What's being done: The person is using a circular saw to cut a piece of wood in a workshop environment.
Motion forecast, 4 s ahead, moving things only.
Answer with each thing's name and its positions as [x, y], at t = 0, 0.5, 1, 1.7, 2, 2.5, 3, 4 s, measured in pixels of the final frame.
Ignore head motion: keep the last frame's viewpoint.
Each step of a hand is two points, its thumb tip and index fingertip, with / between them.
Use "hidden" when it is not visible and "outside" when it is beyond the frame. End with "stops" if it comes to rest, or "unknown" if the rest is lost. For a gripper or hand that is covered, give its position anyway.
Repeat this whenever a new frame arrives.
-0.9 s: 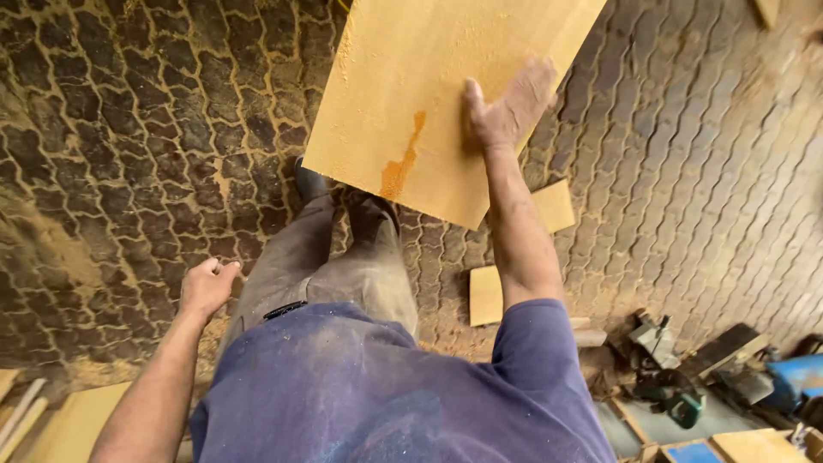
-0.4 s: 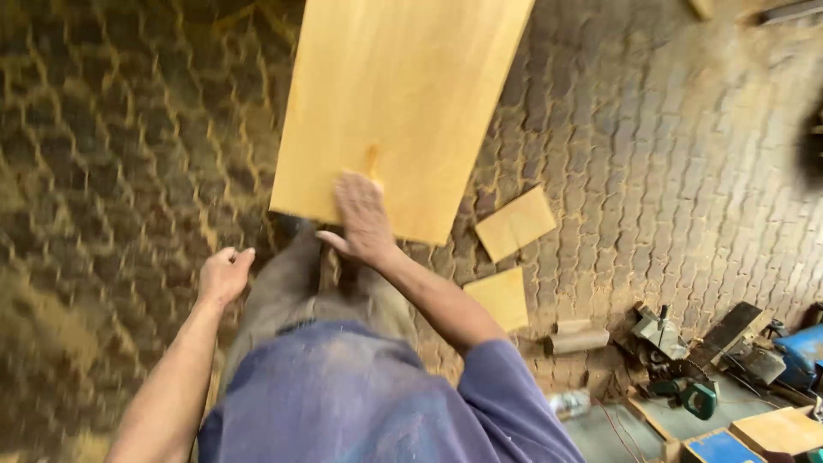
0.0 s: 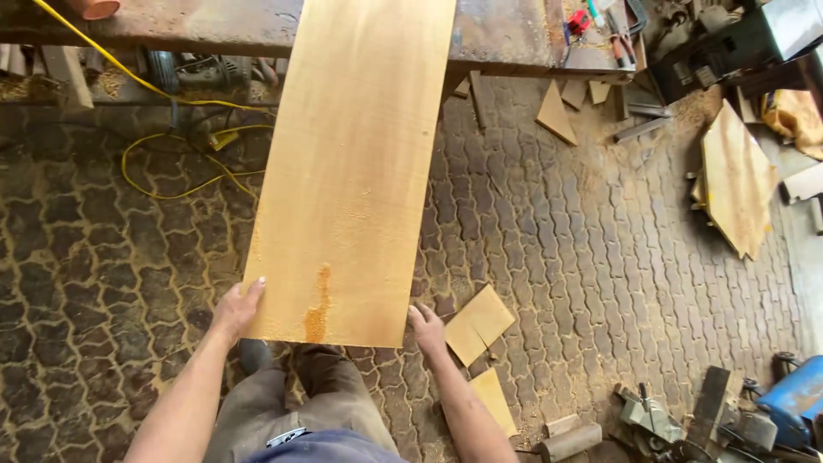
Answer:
long light wooden plank: [356, 154] [357, 186] [334, 225] [301, 261] [303, 312] [383, 374] [413, 453] [441, 416]
left hand: [258, 280]/[247, 300] [264, 304]/[269, 313] [239, 343]/[249, 347] [182, 423]/[191, 434] outside outside outside [364, 399]/[396, 396]
right hand: [409, 306]/[420, 297] [401, 313]/[396, 317] [377, 350]/[376, 353] [360, 389]/[349, 397] [370, 414]/[349, 416] [386, 403]/[363, 404] outside/[435, 424] outside/[492, 420]

